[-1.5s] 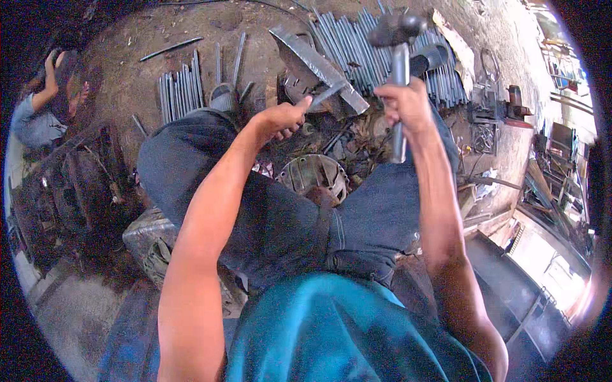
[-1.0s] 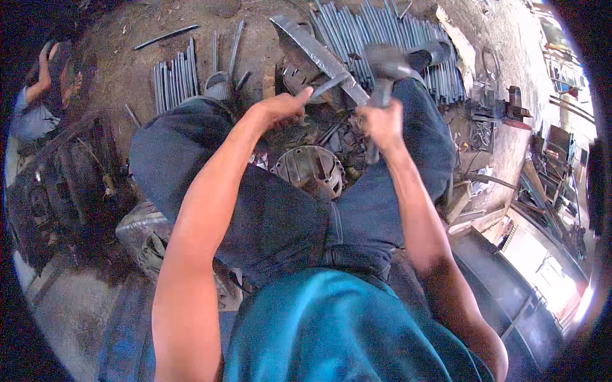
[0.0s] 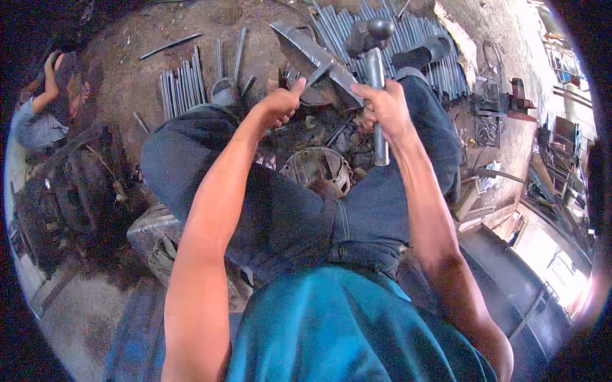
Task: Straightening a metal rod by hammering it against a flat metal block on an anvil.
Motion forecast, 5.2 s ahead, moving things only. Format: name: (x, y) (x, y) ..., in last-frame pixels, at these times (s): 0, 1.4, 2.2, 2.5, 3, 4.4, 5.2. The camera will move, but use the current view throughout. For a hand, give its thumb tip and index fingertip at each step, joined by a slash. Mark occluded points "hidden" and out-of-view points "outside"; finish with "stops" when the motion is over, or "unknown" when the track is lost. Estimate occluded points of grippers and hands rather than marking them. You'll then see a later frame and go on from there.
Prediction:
ball-peen hammer with metal handle: (375, 69) (364, 88) (369, 83) (457, 14) (367, 75) (364, 82) (429, 70)
gray metal rod: (292, 98) (291, 107) (294, 110) (290, 111) (292, 111) (298, 102) (292, 111)
left hand: (305, 81)/(295, 111) (316, 96)/(297, 111) (316, 95)/(298, 106) (316, 99)/(296, 111) (315, 99)/(295, 110) (315, 89)/(290, 109) (316, 101)/(294, 111)
right hand: (356, 84)/(364, 93) (358, 97)/(367, 98) (356, 97)/(364, 102) (412, 31)/(425, 34) (355, 96)/(361, 99) (353, 102)/(363, 103) (390, 75)/(393, 80)

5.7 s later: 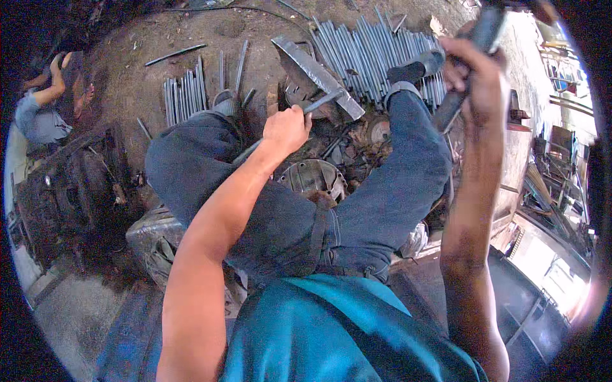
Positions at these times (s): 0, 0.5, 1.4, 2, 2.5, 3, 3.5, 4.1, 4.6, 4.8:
ball-peen hammer with metal handle: (484, 36) (374, 115) (394, 97) (371, 107) (549, 55) (399, 78) (373, 107) (520, 74) (387, 82) (523, 31)
right hand: (444, 43)/(449, 45) (358, 135)/(363, 135) (376, 113)/(386, 111) (359, 132)/(361, 130) (510, 33)/(496, 28) (378, 101)/(386, 100) (360, 110)/(367, 117) (496, 58)/(480, 80) (365, 101)/(378, 104) (479, 28)/(480, 42)

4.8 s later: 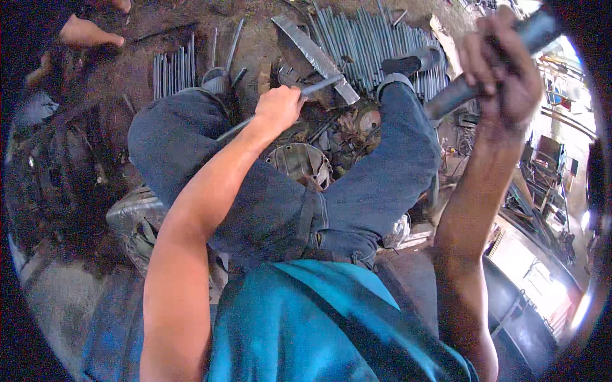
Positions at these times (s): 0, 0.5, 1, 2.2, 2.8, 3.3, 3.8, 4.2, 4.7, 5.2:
ball-peen hammer with metal handle: (531, 36) (367, 84) (497, 54) (403, 71) (355, 89) (338, 111) (328, 105) stops
gray metal rod: (283, 103) (283, 109) (284, 104) (283, 109) (287, 108) (281, 76) (365, 116) (380, 174) (385, 178) (388, 179)
left hand: (303, 100)/(289, 100) (291, 105)/(289, 106) (294, 100)/(288, 98) (289, 107)/(288, 104) (287, 106)/(284, 104) (299, 75)/(282, 80) (373, 119)/(354, 141) (384, 154)/(357, 201) (388, 159)/(362, 209) (395, 163)/(363, 210)
right hand: (489, 26)/(488, 40) (348, 102)/(358, 101) (538, 61)/(502, 30) (385, 90)/(392, 91) (343, 105)/(354, 100) (324, 130)/(331, 127) (318, 124)/(322, 120) stops

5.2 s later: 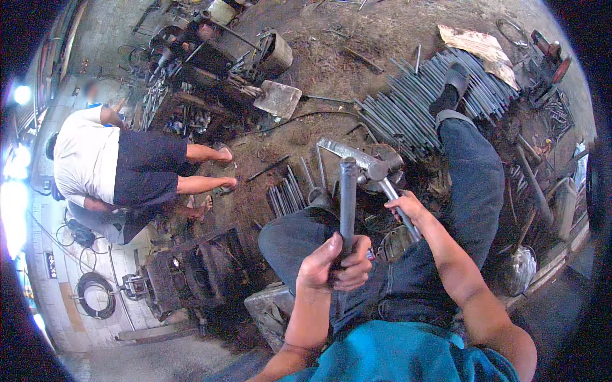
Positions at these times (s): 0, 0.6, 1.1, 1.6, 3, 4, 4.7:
gray metal rod: (346, 241) (346, 237) (351, 239) (359, 239) (364, 235) (349, 230) (352, 232)
left hand: (327, 231)/(343, 265) (324, 230)/(346, 263) (335, 243)/(357, 261) (353, 256)/(368, 250) (381, 238)/(360, 240) (327, 227)/(364, 248) (332, 221)/(357, 255)

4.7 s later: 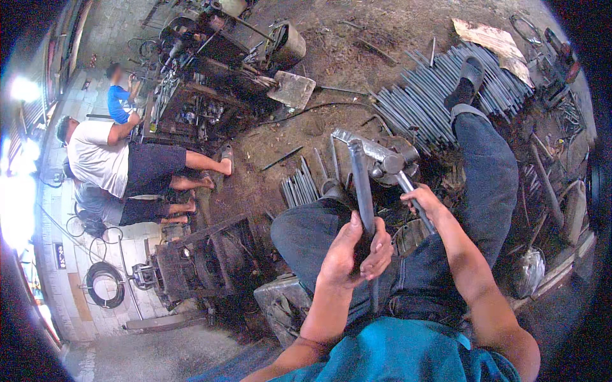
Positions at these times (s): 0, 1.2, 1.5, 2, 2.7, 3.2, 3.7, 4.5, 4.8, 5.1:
ball-peen hammer with metal handle: (403, 181) (402, 180) (404, 180) (403, 177) (416, 180) (423, 159) (415, 170) (410, 158) (385, 99) (422, 168)
gray metal rod: (367, 223) (366, 221) (368, 218) (370, 218) (377, 216) (395, 206) (401, 208) (398, 208) (397, 209) (406, 209)
left hand: (347, 212)/(372, 247) (377, 221)/(368, 229) (372, 215)/(375, 221) (375, 193)/(378, 203) (378, 186)/(385, 199) (396, 187)/(402, 202) (403, 189)/(405, 204) (397, 183)/(402, 201) (397, 186)/(402, 205) (409, 189)/(411, 207)
right hand: (402, 196)/(406, 196) (402, 197)/(407, 197) (404, 197)/(408, 196) (403, 196)/(412, 176) (418, 191)/(425, 180) (410, 172)/(423, 175) (404, 184)/(411, 190) (402, 175)/(410, 177) (372, 124)/(385, 116) (418, 186)/(422, 185)

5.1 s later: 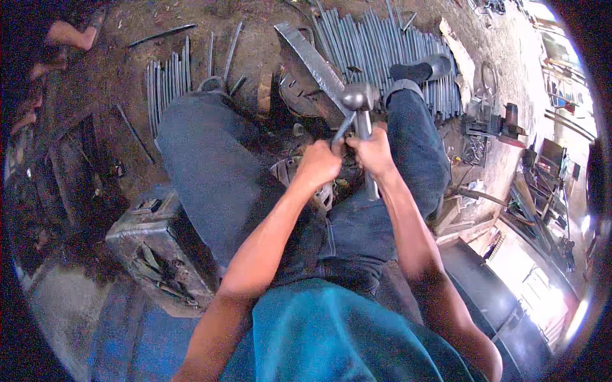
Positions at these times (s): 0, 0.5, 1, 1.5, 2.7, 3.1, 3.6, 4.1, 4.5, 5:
ball-peen hammer with metal handle: (363, 123) (478, 124) (468, 85) (376, 123) (345, 141) (353, 139) (365, 144) (361, 139) stops
gray metal rod: (324, 159) (313, 161) (315, 160) (314, 155) (236, 220) hidden (284, 141) (288, 113) (294, 132) (298, 167)
left hand: (340, 140)/(327, 157) (329, 129)/(327, 151) (330, 130)/(327, 152) (327, 128)/(326, 152) (246, 208)/(247, 238) unknown
right hand: (350, 140)/(354, 141) (425, 116)/(440, 118) (422, 97)/(438, 95) (355, 143)/(366, 144) (327, 153)/(335, 154) (332, 149)/(339, 153) (344, 154)/(351, 160) (339, 146)/(346, 154) (337, 145)/(341, 153) (340, 151)/(345, 157)

